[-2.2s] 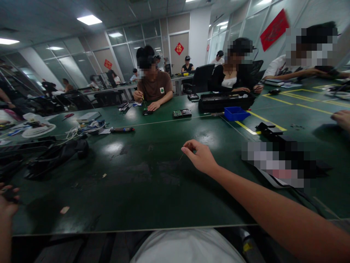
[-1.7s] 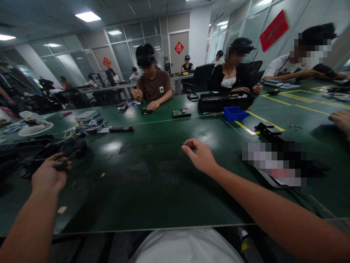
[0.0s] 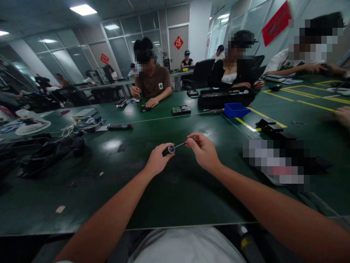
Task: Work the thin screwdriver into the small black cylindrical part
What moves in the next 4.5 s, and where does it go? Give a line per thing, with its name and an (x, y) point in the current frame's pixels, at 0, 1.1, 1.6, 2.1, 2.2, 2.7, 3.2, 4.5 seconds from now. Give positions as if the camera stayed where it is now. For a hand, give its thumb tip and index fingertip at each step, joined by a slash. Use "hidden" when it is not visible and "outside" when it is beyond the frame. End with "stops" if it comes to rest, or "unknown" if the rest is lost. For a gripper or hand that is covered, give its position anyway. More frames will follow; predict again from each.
right hand: (188, 139)/(187, 138) (184, 142)/(194, 151) (184, 145)/(183, 145) (189, 136)/(188, 138) (192, 133)/(190, 138) (192, 135)/(190, 138) (184, 142)/(191, 148) (194, 133)/(192, 137)

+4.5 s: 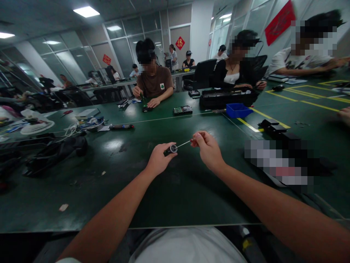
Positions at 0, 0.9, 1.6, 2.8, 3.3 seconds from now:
small black cylindrical part: (171, 150) (170, 149) (171, 151) (168, 147) (186, 161)
left hand: (175, 153)/(176, 144) (174, 153)/(175, 143) (174, 155)/(176, 145) (173, 149)/(172, 141) (190, 163)/(192, 159)

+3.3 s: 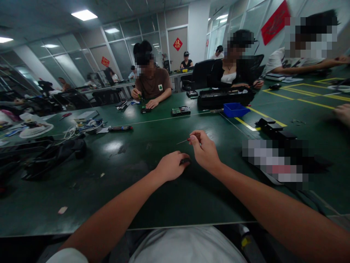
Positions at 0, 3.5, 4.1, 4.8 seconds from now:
small black cylindrical part: (184, 161) (25, 180) (129, 148) (168, 149)
left hand: (188, 163)/(190, 159) (30, 173)/(27, 171) (131, 149)/(134, 141) (172, 154)/(173, 146)

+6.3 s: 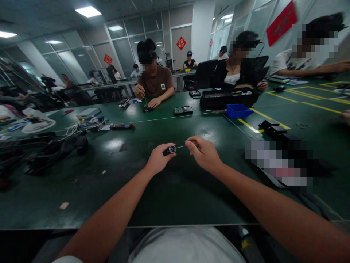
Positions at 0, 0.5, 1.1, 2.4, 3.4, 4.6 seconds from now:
right hand: (186, 143)/(185, 145) (188, 143)/(183, 142) (193, 135)/(190, 138) (190, 140)/(188, 141) (192, 137)/(191, 140) (192, 137)/(190, 139)

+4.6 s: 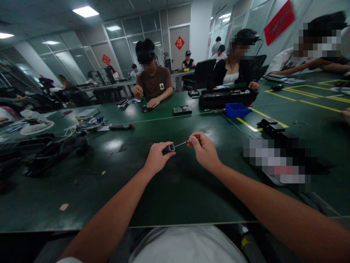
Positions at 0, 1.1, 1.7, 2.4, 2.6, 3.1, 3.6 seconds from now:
small black cylindrical part: (169, 148) (169, 149) (169, 151) (166, 147) (162, 144) (172, 155) (176, 157)
left hand: (173, 152)/(173, 144) (174, 154)/(174, 144) (174, 155)/(174, 145) (171, 150)/(170, 143) (166, 143)/(165, 137) (178, 156)/(179, 152) (180, 157)/(180, 155)
right hand: (191, 137)/(190, 139) (192, 137)/(190, 138) (191, 138)/(189, 140) (190, 138)/(188, 139) (189, 139)/(188, 138) (185, 141)/(190, 142) (184, 142)/(190, 144)

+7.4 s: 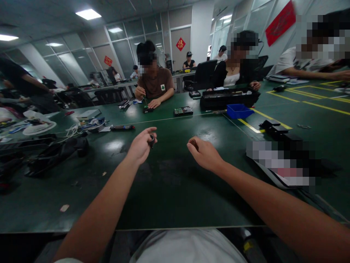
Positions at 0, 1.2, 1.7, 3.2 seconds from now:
small black cylindrical part: (151, 139) (171, 149) stops
left hand: (152, 140)/(156, 131) (175, 153)/(176, 144) stops

